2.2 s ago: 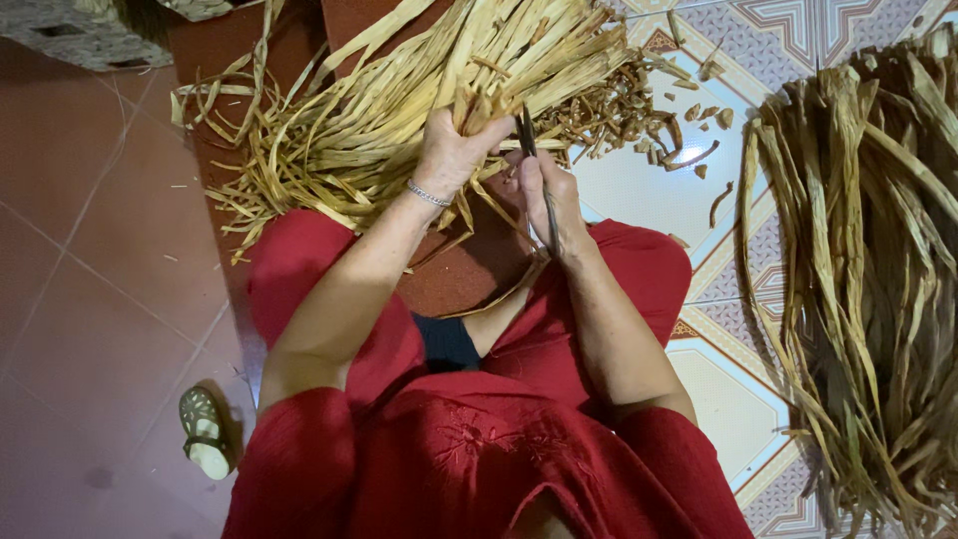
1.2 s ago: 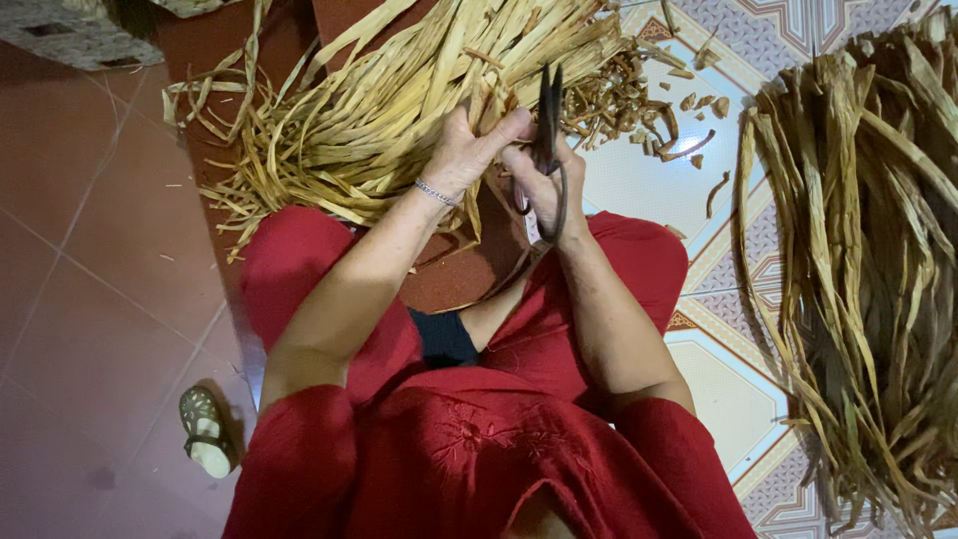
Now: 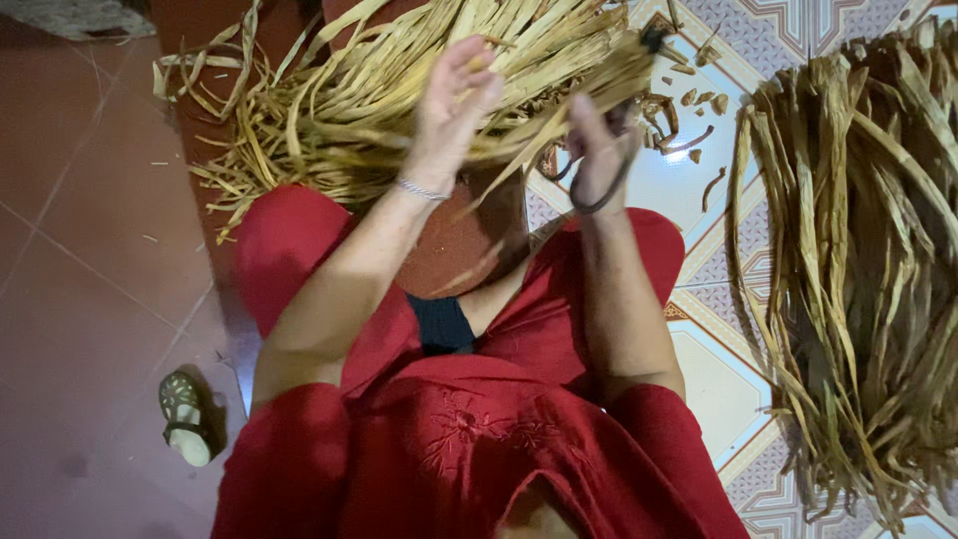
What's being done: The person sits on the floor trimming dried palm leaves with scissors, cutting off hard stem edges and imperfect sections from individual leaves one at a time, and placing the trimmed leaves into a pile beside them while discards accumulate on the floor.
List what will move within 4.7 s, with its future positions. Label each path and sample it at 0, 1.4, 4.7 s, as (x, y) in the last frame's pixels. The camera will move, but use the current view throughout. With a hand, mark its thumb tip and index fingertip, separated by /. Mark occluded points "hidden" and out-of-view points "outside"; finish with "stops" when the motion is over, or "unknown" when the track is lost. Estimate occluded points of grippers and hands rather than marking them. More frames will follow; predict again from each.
black metal scissors: (617, 132) (893, 106) (586, 228)
bunch of long dried palm leaves: (546, 120) (534, 88) (351, 112)
left hand: (500, 85)/(482, 42) (328, 104)/(315, 105) unknown
right hand: (575, 105)/(576, 110) (868, 45)/(875, 100) (581, 192)/(574, 193)

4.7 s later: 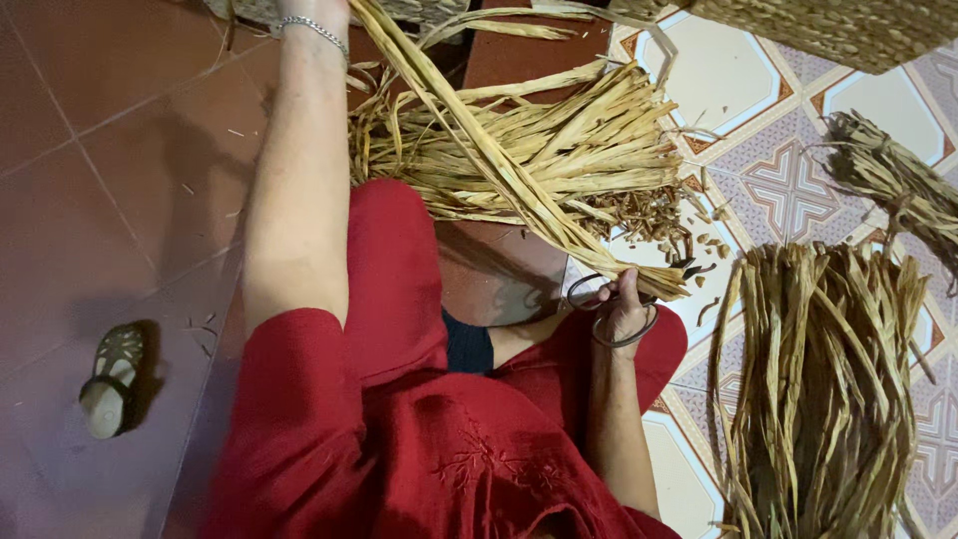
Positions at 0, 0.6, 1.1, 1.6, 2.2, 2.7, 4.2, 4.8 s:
black metal scissors: (629, 299) (618, 293) (607, 210) (599, 201) (614, 204) (621, 208) (619, 211) (573, 218)
bunch of long dried palm leaves: (486, 157) (458, 79) (542, 139) (545, 165) (546, 175) (546, 182) (543, 181) (504, 152)
right hand: (634, 272)/(627, 271) (612, 271)/(615, 264) (608, 202)/(599, 177) (599, 187)/(599, 172) (619, 200)/(602, 182) (632, 205)/(600, 197) (630, 202)/(602, 201) (596, 195)/(549, 204)

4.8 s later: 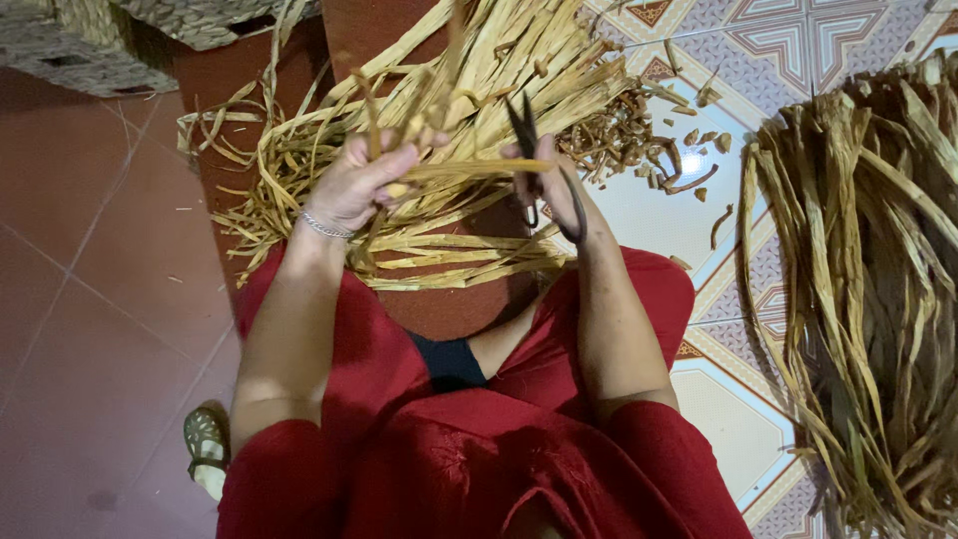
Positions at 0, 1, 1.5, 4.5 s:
black metal scissors: (539, 171) (532, 165) (567, 162) outside
bunch of long dried palm leaves: (412, 150) (396, 180) (422, 145) hidden
left hand: (415, 151)/(431, 147) (401, 184)/(430, 184) (395, 118)/(462, 114) (752, 173)/(822, 114)
right hand: (551, 140)/(509, 159) (555, 147)/(504, 156) (544, 150)/(537, 146) outside

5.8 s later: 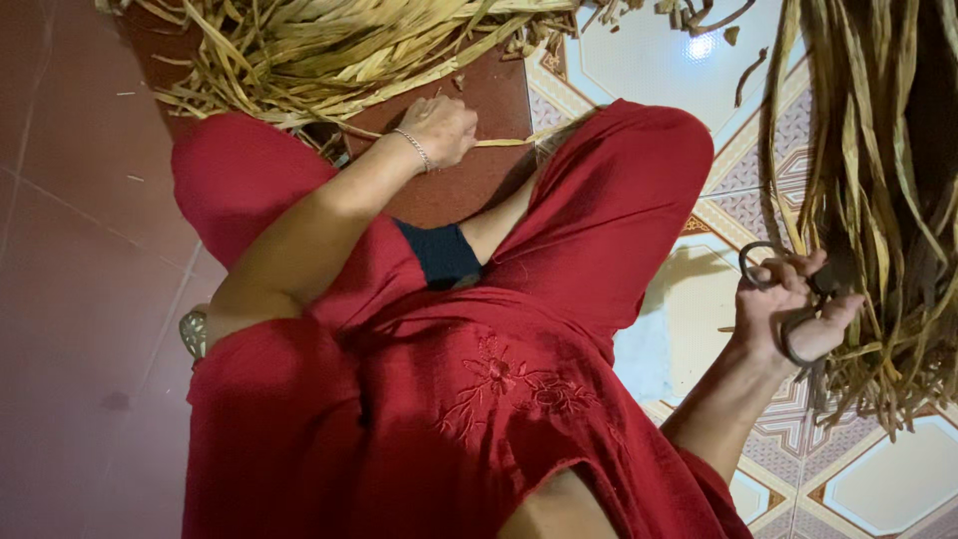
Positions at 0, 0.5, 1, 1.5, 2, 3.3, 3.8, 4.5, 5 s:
black metal scissors: (801, 299) (760, 353) (673, 203) outside outside (536, 6) (533, 0) outside outside
small bunch of dried palm leaves: hidden hidden (532, 29) (514, 5) outside outside outside outside outside
left hand: (467, 141)/(462, 137) (474, 56)/(476, 35) (512, 45)/(516, 39) (495, 36)/(501, 26) outside outside outside outside outside
right hand: (862, 295)/(825, 271) (801, 341)/(771, 327) (717, 195)/(646, 164) outside outside outside outside outside outside

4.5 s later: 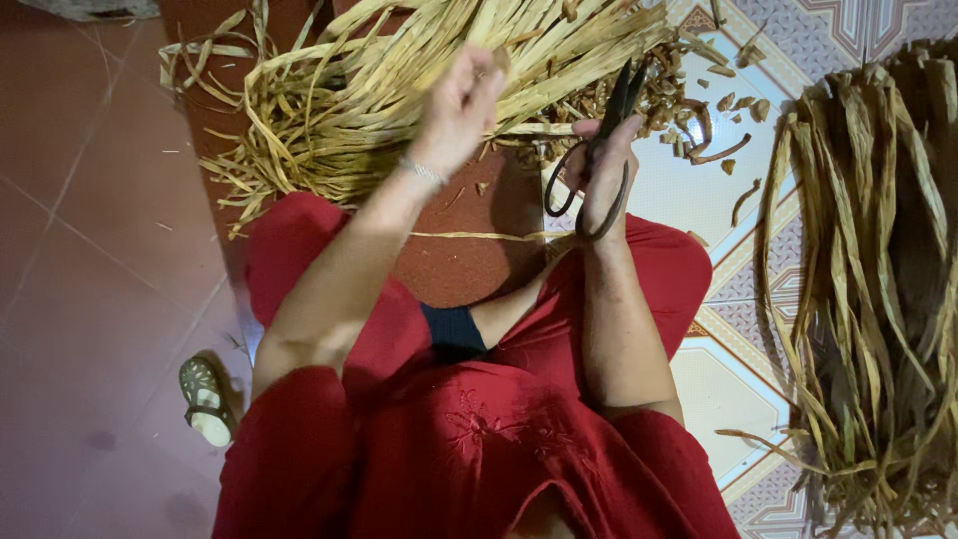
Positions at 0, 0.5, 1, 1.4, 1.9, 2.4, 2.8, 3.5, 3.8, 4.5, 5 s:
black metal scissors: (603, 147) (595, 145) (639, 147) (607, 151) (557, 164) (555, 165) (554, 164) (548, 167) (551, 169) (556, 166) (620, 154)
small bunch of dried palm leaves: (482, 67) (471, 17) (524, 160) (537, 133) (508, 99) (513, 107) (511, 106) (504, 109) (509, 113) (515, 117) (501, 113)
left hand: (503, 74)/(507, 63) (495, 25)/(481, 11) (507, 181)/(499, 170) (551, 154)/(550, 133) (525, 99)/(524, 97) (533, 117)/(529, 114) (530, 113)/(525, 120) (528, 115)/(515, 124) (533, 122)/(526, 126) (539, 134)/(530, 138) (523, 117)/(520, 115)
right hand: (637, 122)/(578, 134) (591, 118)/(570, 127) (602, 128)/(625, 115) (563, 141)/(587, 126) (551, 147)/(538, 132) (553, 153)/(542, 154) (552, 159)/(536, 156) (545, 161)/(542, 163) (546, 161)/(541, 153) (558, 156)/(544, 162) (656, 137)/(589, 139)

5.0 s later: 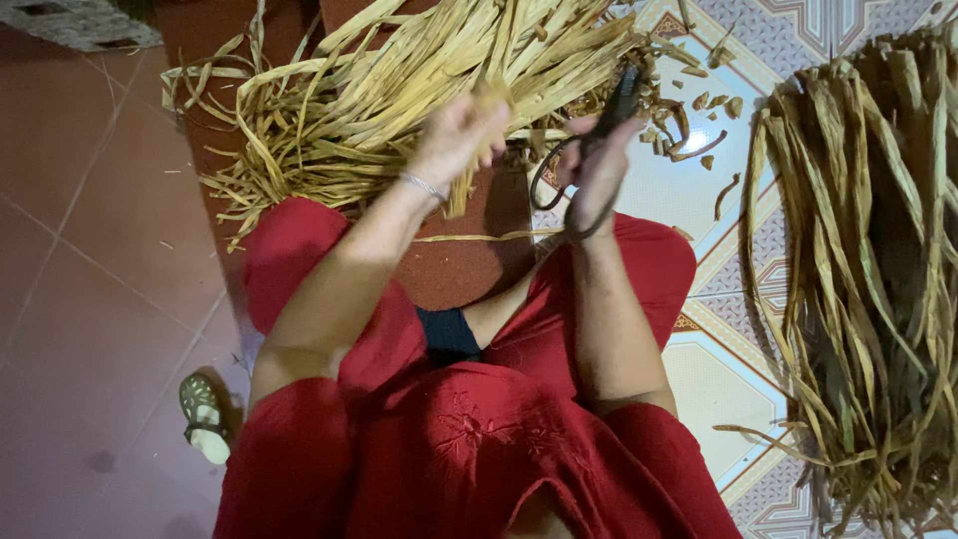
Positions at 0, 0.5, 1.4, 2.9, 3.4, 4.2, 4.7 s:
black metal scissors: (602, 147) (602, 142) (579, 145) (552, 147) (540, 164) (541, 160) (569, 153)
small bunch of dried palm leaves: (485, 112) (483, 69) (515, 128) (482, 105) (488, 107) (494, 114) (500, 119)
left hand: (506, 115)/(504, 114) (502, 71)/(485, 66) (528, 156)/(525, 141) (494, 100)/(496, 104) (512, 111)/(506, 99) (514, 118)/(514, 123) (521, 128)/(508, 115)
right hand: (635, 128)/(571, 135) (593, 112)/(570, 123) (540, 134)/(545, 122) (547, 132)/(524, 127) (535, 150)/(522, 165) (539, 153)/(521, 167) (576, 140)/(543, 155)

